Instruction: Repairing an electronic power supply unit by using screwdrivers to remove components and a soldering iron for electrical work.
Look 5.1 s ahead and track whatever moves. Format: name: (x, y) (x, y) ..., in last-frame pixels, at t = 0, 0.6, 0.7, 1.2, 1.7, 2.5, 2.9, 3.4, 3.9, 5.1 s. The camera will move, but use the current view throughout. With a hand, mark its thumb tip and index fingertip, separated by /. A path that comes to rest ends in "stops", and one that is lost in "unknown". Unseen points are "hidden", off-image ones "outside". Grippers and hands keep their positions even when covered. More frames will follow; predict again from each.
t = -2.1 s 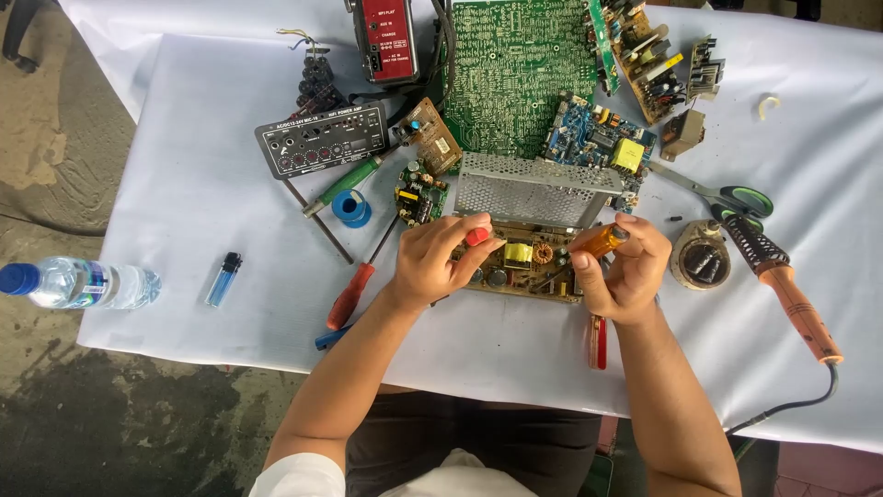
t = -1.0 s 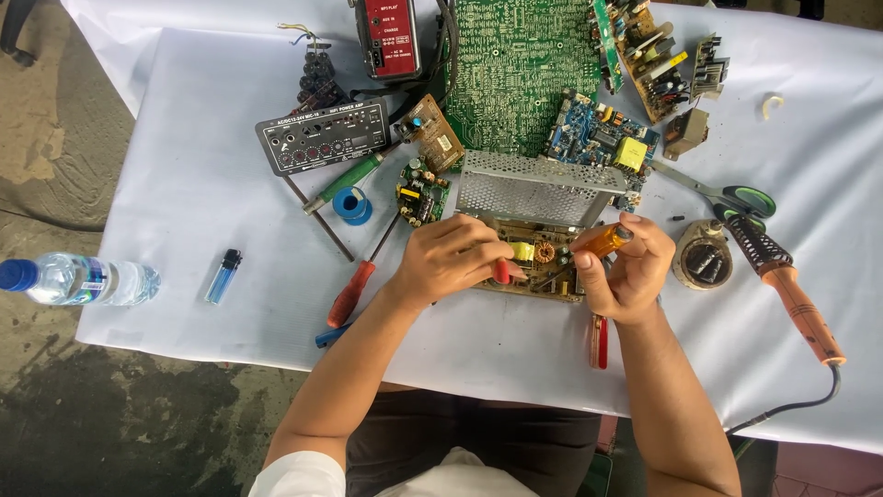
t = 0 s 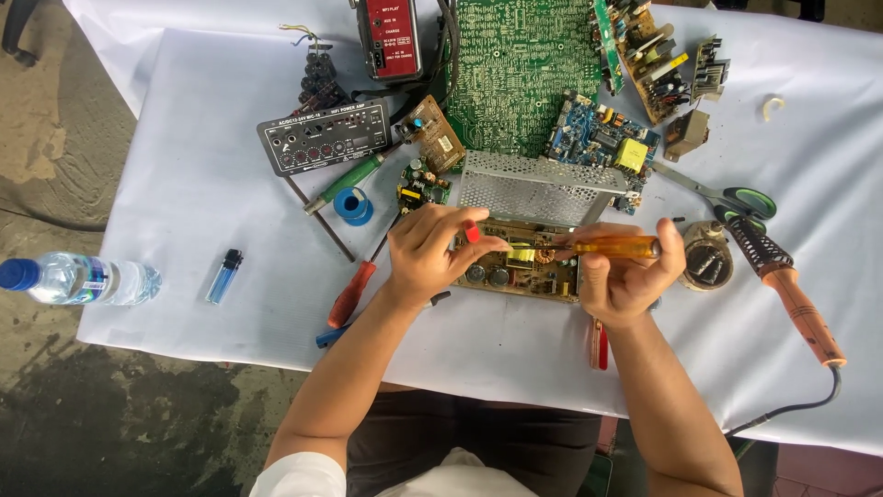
wooden brush with red-tipped handle: (469, 239) (473, 235) (481, 239) (508, 261) (517, 251) (513, 238) (481, 223) (503, 238) (487, 231) (484, 226)
screwdriver with translucent amber handle: (579, 247) (583, 244) (589, 241) (641, 244) (632, 244) (618, 244) (626, 247) (620, 243) (614, 239) (586, 239)
left hand: (503, 242)/(484, 213) (510, 242)/(495, 209) (513, 248)/(503, 217) (529, 261)/(520, 258) (521, 247)/(522, 246) (521, 240)/(515, 234) (501, 224)/(487, 218) (516, 240)/(508, 234) (504, 228)/(497, 226) (501, 226)/(494, 222)
right hand: (589, 261)/(664, 222) (600, 250)/(667, 226) (607, 246)/(673, 223) (677, 261)/(757, 249) (666, 257)/(740, 242) (651, 253)/(716, 236) (661, 257)/(731, 241) (648, 252)/(712, 232) (614, 245)/(659, 223) (575, 242)/(610, 223)

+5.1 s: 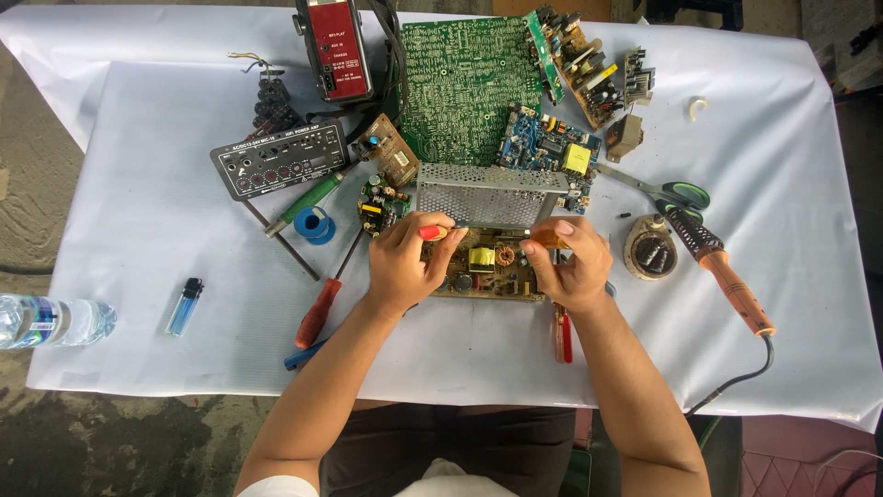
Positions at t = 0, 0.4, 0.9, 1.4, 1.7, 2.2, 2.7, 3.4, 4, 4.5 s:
right hand: (529, 241)/(557, 220) (543, 242)/(556, 218) (552, 243)/(564, 218) (550, 244)/(563, 222) (554, 244)/(566, 221) (536, 241)/(558, 221) (554, 245)/(561, 214) (540, 243)/(571, 227) (538, 250)/(565, 227) (536, 249)/(577, 230)

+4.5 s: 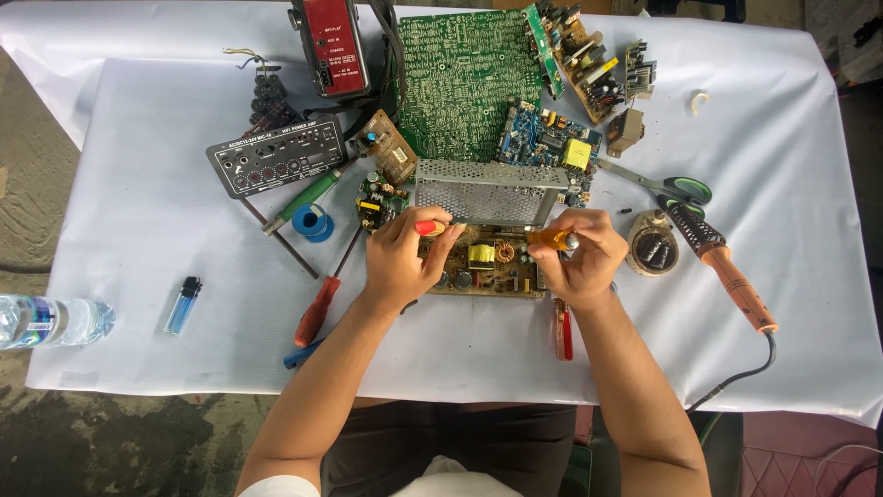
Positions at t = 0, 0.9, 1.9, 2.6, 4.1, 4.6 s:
wooden brush with red-tipped handle: (436, 228) (426, 238) (416, 225) (421, 226) (443, 204) (451, 183)
left hand: (455, 226)/(446, 222) (450, 233)/(440, 232) (430, 212)/(424, 218) (436, 215)/(428, 219) (469, 198)/(463, 193) (474, 187)/(472, 169)
right hand: (535, 246)/(577, 227) (545, 251)/(550, 221) (543, 250)/(546, 231) (541, 239)/(546, 211) (527, 245)/(538, 212) (540, 230)/(536, 212)

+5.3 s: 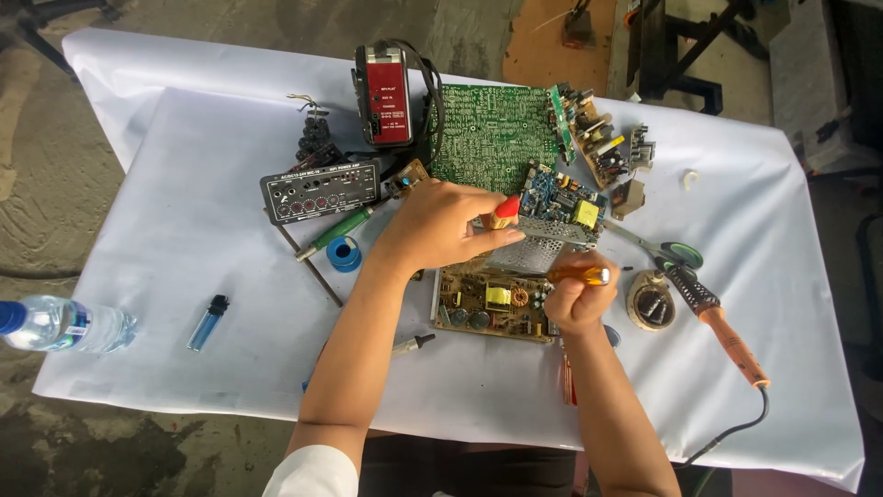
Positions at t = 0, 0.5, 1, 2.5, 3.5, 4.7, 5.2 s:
wooden brush with red-tipped handle: (494, 224) (487, 220) (512, 223) (568, 248) (510, 217) (422, 333) (412, 340)
screwdriver with translucent amber handle: (556, 275) (581, 278) (599, 284) (631, 288) (619, 287) (619, 289) (634, 295)
left hand: (518, 236)/(505, 223) (488, 228)/(477, 221) (500, 233)/(488, 233) (557, 265)/(541, 258) (505, 225)/(494, 222) (402, 340)/(405, 347) (383, 362)/(387, 358)
right hand: (573, 284)/(574, 259) (614, 287)/(607, 265) (618, 279)/(609, 266) (662, 300)/(655, 275) (653, 298)/(646, 272) (658, 294)/(650, 271) (655, 285)/(654, 282)

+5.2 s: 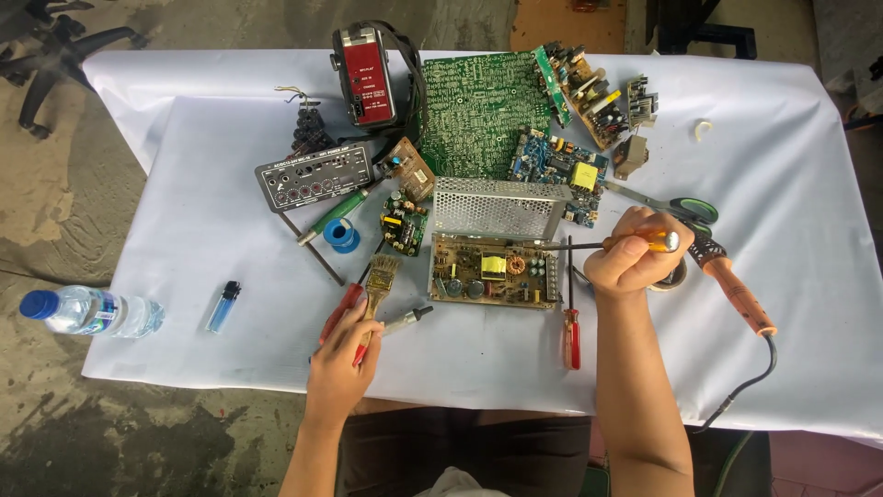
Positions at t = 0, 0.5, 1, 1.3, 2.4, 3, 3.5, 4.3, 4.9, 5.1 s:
screwdriver with translucent amber handle: (608, 244) (635, 285) (610, 315) (641, 312) (621, 309) (596, 284) (596, 284) hidden hidden hidden
blue and silver desoldering pump: (390, 326) (390, 326) (376, 332) (366, 329) (421, 256) (416, 237) (372, 230) (426, 243) stops
stubby dark blue screwdriver: hidden (597, 293) (597, 293) (597, 293) (597, 293) (592, 292) (617, 288) (535, 248) (544, 243) (537, 246)
left hand: (376, 335)/(379, 330) (385, 335)/(380, 321) (390, 332)/(377, 326) (375, 333)/(368, 324) (442, 259)/(458, 215) (445, 242)/(445, 257) (367, 236)/(397, 239) (444, 246)/(446, 240) (448, 247)/(449, 243) (440, 243)/(443, 243)
right hand: (637, 233)/(641, 231) (642, 312)/(680, 330) (615, 334)/(632, 353) (647, 327)/(661, 343) (623, 326)/(635, 327) (589, 312)/(606, 289) (609, 302)/(646, 283) (528, 253)/(552, 231) (530, 246)/(538, 232) (521, 250)/(528, 236)

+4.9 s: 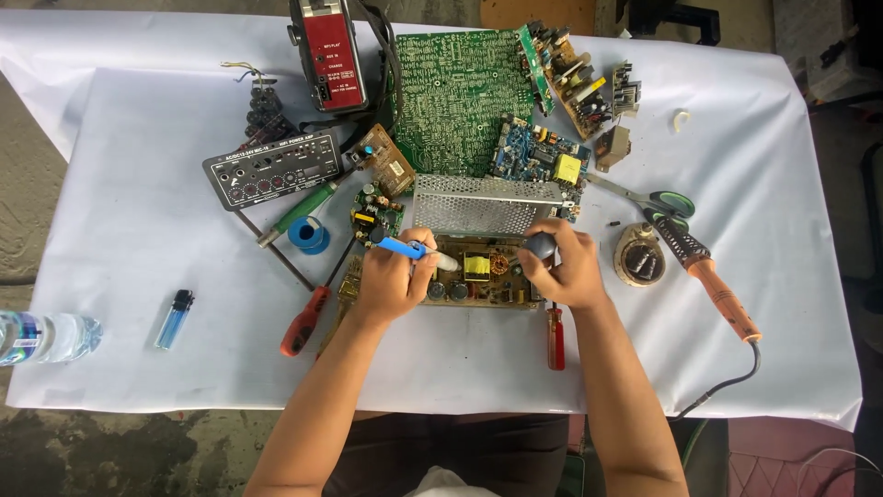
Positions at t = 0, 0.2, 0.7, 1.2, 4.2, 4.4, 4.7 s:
blue and silver desoldering pump: (419, 254) (413, 252) (418, 255) (418, 253) hidden hidden (499, 245)
stubby dark blue screwdriver: (537, 247) (530, 250) (525, 258) (521, 261) (522, 253) (526, 253) (533, 253)
right hand: (521, 249)/(528, 233) (511, 253)/(518, 238) (506, 266)/(512, 251) (502, 269)/(508, 256) (507, 259)/(512, 244) (512, 256)/(517, 244) (514, 260)/(523, 235)

